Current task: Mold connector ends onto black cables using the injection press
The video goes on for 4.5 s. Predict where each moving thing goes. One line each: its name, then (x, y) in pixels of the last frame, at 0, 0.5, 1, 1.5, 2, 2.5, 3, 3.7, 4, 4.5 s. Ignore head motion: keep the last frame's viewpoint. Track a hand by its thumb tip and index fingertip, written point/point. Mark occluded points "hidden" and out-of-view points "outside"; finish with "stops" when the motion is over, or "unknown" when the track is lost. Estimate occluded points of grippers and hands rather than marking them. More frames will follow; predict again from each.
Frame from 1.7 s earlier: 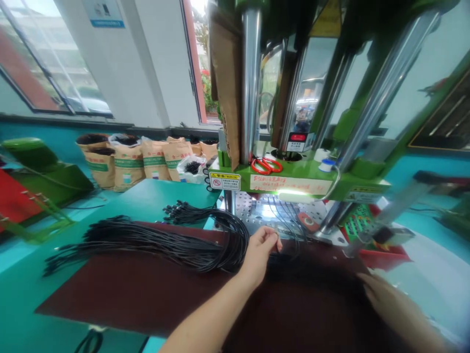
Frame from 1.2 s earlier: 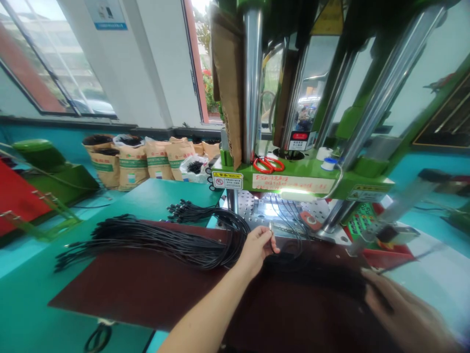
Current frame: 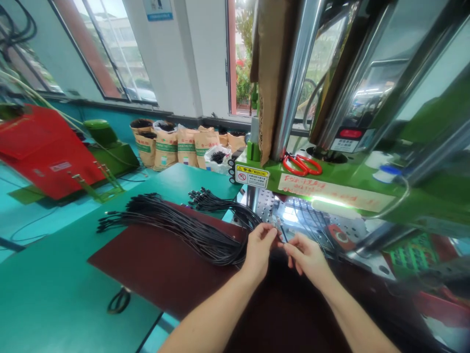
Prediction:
black cable: (284, 236) (282, 238) (282, 237) (282, 237) (281, 238) (292, 234) (306, 263) (306, 253) (306, 252) (306, 245)
small metal connector insert: (278, 226) (277, 227) (277, 227) (277, 228) (277, 228) (287, 221) (296, 224) (296, 214) (295, 212) (288, 209)
left hand: (278, 229)/(276, 230) (278, 229)/(276, 231) (278, 229)/(277, 232) (278, 230)/(277, 233) (279, 230)/(277, 233) (291, 222)/(290, 227) (300, 221)/(297, 225) (298, 215)/(294, 219) (298, 216)/(293, 218) (290, 216)/(287, 215)
right hand: (283, 243)/(289, 251) (280, 244)/(287, 253) (280, 244)/(287, 252) (280, 244)/(287, 253) (280, 245)/(287, 253) (289, 240)/(295, 244) (294, 231)/(300, 236) (300, 221)/(303, 230) (299, 221)/(299, 228) (294, 214)/(290, 211)

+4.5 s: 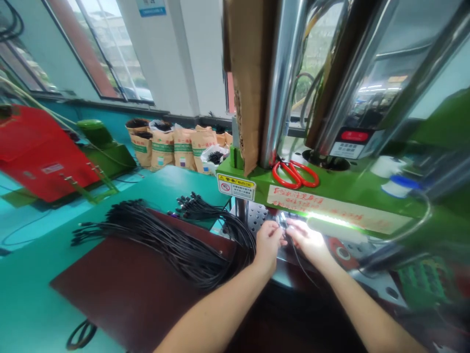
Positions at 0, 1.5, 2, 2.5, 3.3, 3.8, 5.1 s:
left hand: (284, 230)/(280, 229) (280, 226)/(277, 229) (280, 226)/(277, 229) (279, 228)/(277, 230) (279, 229)/(275, 226) (280, 229)/(275, 226) (280, 228)/(276, 219)

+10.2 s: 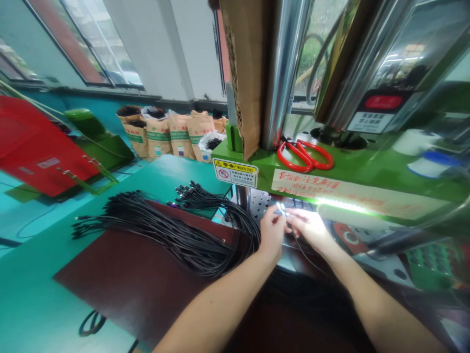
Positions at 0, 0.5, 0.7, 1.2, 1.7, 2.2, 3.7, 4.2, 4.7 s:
black cable: (304, 254) (310, 250) (312, 250) (310, 251) (312, 252) (314, 251) stops
left hand: (286, 217)/(283, 207) (286, 214)/(284, 214) stops

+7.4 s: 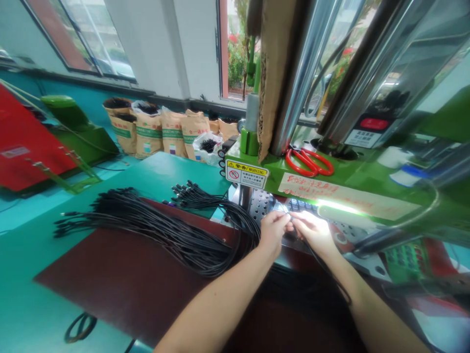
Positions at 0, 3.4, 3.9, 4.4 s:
right hand: (295, 219)/(288, 217) (354, 265)/(346, 247) (356, 265)/(347, 247) (353, 265)/(342, 251)

